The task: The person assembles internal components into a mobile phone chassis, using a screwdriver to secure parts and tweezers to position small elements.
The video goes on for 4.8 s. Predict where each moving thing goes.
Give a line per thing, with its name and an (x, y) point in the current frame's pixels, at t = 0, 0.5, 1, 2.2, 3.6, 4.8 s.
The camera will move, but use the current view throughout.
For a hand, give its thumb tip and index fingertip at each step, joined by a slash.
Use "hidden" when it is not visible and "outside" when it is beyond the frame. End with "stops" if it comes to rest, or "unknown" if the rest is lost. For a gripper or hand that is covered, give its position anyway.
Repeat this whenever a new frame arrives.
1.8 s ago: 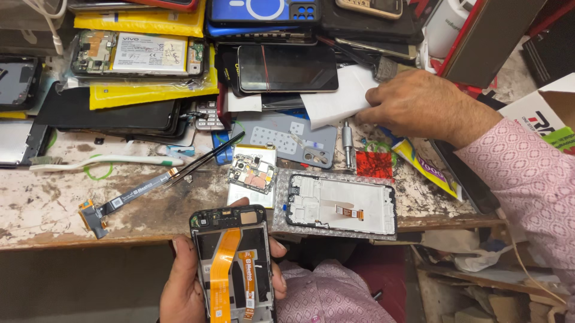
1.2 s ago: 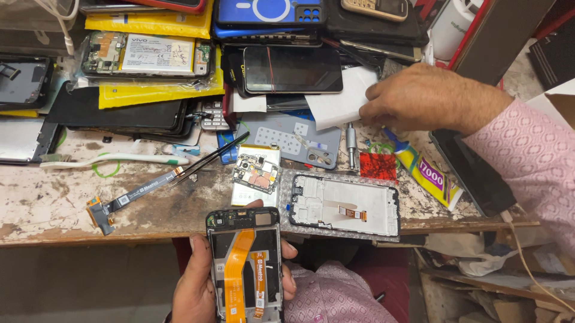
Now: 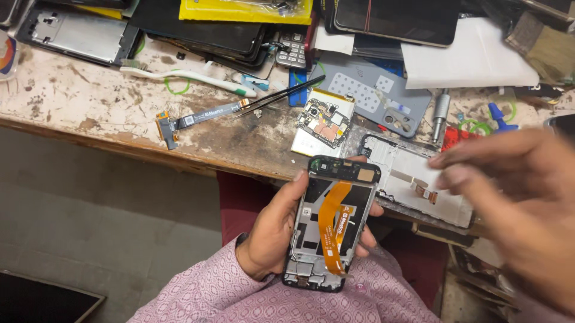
phone chassis with orange flex cable: (331, 224) (332, 233) (329, 230) (328, 231) (314, 225) (306, 220)
silver screwdriver: (440, 115) (440, 115) (440, 115) (440, 115) (440, 115) (382, 175)
small black speaker module: (352, 171) (362, 186) (358, 181) (349, 170) (332, 164) (323, 162)
thin flat metal pry tool: hidden (392, 174) (373, 179) (514, 166) hidden (404, 122)
left hand: (302, 169)/(362, 164) (312, 182)/(368, 180) (310, 181)/(365, 187) (302, 165)/(366, 179) (286, 167)/(349, 177) (278, 166)/(327, 148)
right hand: (451, 178)/(452, 156) (408, 192)/(407, 176) (394, 188)/(395, 178) (523, 176)/(525, 172) (492, 146)/(483, 130) (399, 183)/(429, 171)

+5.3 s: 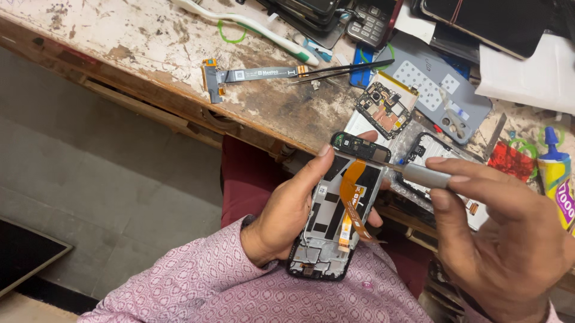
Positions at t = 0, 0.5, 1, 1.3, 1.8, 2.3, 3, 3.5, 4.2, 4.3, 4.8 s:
phone chassis with orange flex cable: (340, 206) (336, 204) (327, 200) (318, 192) (310, 183) (305, 181) (305, 183) (281, 179) (318, 206) (322, 211) (325, 219)
silver screwdriver: (428, 177) (412, 163) (388, 152) (373, 138) (370, 126) (348, 122) (451, 121) (505, 121) (449, 175) (419, 182) (390, 191)
small black speaker module: (368, 149) (363, 146) (348, 139) (334, 128) (324, 117) (320, 115) (311, 112) (284, 111) (341, 146) (348, 153) (347, 161)
left hand: (323, 147)/(370, 136) (316, 145)/(365, 134) (306, 142)/(352, 123) (290, 132)/(339, 116) (278, 123)/(330, 104) (274, 123)/(324, 101) (265, 122)/(329, 122) (231, 122)/(306, 113) (290, 146)/(354, 151) (298, 149)/(364, 165) (312, 161)/(363, 180)
right hand: (435, 188)/(468, 177) (423, 170)/(436, 153) (386, 159)/(394, 142) (383, 144)/(384, 121) (375, 143)/(367, 101) (368, 135)/(356, 115) (351, 131)/(341, 111) (491, 147)/(506, 126) (402, 164)/(416, 136) (375, 172)/(383, 142) (351, 183)/(355, 155)

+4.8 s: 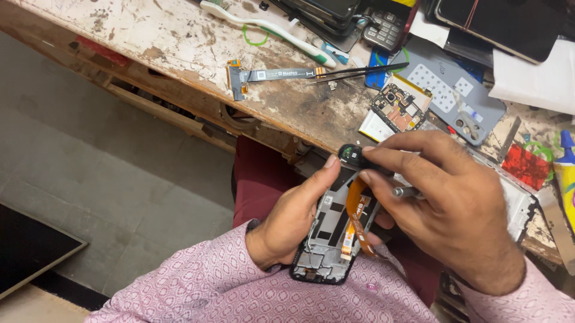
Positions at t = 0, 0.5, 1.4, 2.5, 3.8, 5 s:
phone chassis with orange flex cable: (337, 217) (338, 219) (312, 200) (313, 211) (320, 213) (320, 213)
silver screwdriver: (406, 191) (390, 201) (414, 149) (384, 169) (389, 174) (379, 203)
small black speaker module: (364, 160) (364, 160) (380, 125) (351, 137) stops
left hand: (327, 158)/(377, 180) (335, 166)/(374, 184) (287, 144)/(347, 149) (293, 162)/(347, 180) (306, 164)/(353, 183) (302, 163)/(357, 192)
right hand: (367, 181)/(372, 153) (363, 175)/(372, 158) (387, 128)/(394, 127) (339, 170)/(342, 151) (349, 178)/(354, 159) (351, 186)/(357, 175)

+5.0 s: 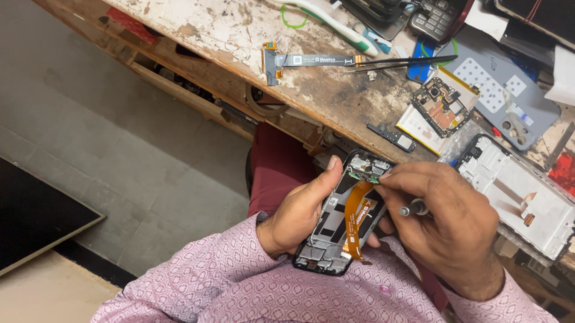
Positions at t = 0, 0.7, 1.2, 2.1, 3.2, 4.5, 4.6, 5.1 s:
phone chassis with orange flex cable: (346, 214) (350, 215) (357, 222) (367, 227) (368, 230) (369, 231) (370, 229) (343, 217)
silver screwdriver: (415, 208) (509, 230) (498, 199) (446, 225) (438, 223) (475, 244) (473, 241) (465, 74)
left hand: (330, 160)/(386, 194) (341, 159)/(393, 184) (352, 161)/(399, 171) (368, 175)/(409, 176) (366, 178)/(410, 184) (385, 203)/(428, 185) (379, 200)/(421, 184) (335, 175)/(383, 155)
right hand: (384, 188)/(393, 178) (511, 217)/(461, 211) (492, 206)/(510, 185) (434, 224)/(457, 211) (433, 226)/(444, 218) (472, 245)/(494, 238) (471, 242)/(489, 239) (448, 91)/(475, 53)

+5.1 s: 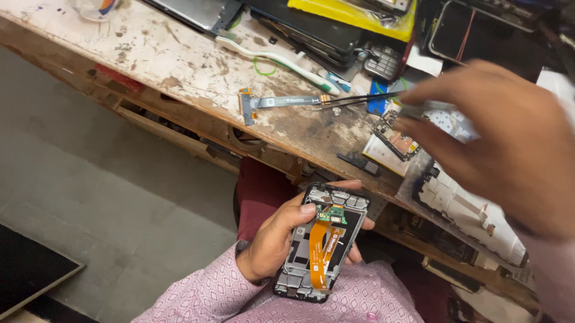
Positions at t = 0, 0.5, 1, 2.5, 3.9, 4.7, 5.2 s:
phone chassis with orange flex cable: (321, 244) (307, 235) (311, 231) (319, 239) (319, 262) (329, 252) (330, 251)
silver screwdriver: (418, 110) (344, 108) (349, 124) stops
black tweezers: (361, 99) (337, 97) (343, 95) (369, 197) (373, 222) (379, 219) (377, 219)
left hand: (310, 205)/(355, 183) (290, 199)/(334, 176) (296, 192)/(339, 169) (325, 218)/(361, 190) (349, 230)/(365, 249) (336, 212)/(375, 222) (337, 209)/(380, 213)
right hand: (399, 129)/(415, 98) (358, 121)/(361, 101) (355, 100)/(353, 87) (393, 216)/(382, 200) (419, 239)/(384, 216) (400, 234)/(395, 220) (396, 238)/(391, 216)

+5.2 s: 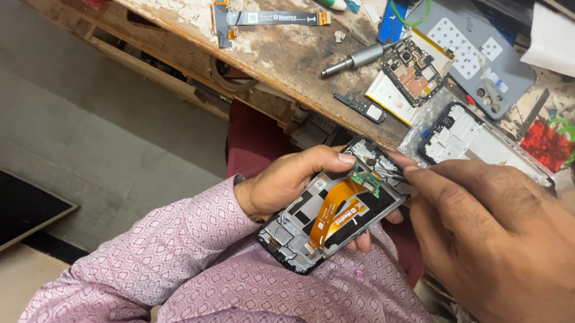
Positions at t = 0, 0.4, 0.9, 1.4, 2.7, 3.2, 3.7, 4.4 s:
phone chassis with orange flex cable: (334, 206) (336, 208) (345, 206) (349, 207) (355, 213) (356, 216) (361, 222) (360, 220)
black tweezers: (395, 171) (395, 171) (392, 171) (388, 173) (392, 186) (393, 191) (394, 196) (391, 199)
left hand: (346, 160)/(396, 166) (354, 161)/(403, 160) (357, 170)/(401, 151) (353, 173)/(403, 149) (354, 200)/(402, 161) (357, 200)/(400, 161) (358, 210)/(406, 176) (357, 210)/(404, 175)
right hand: (414, 195)/(414, 168) (415, 192)/(415, 167) (401, 190)/(411, 171) (397, 187)/(405, 177) (398, 197)/(412, 184) (405, 212)/(406, 193) (403, 222)/(407, 197) (403, 222)/(404, 205)

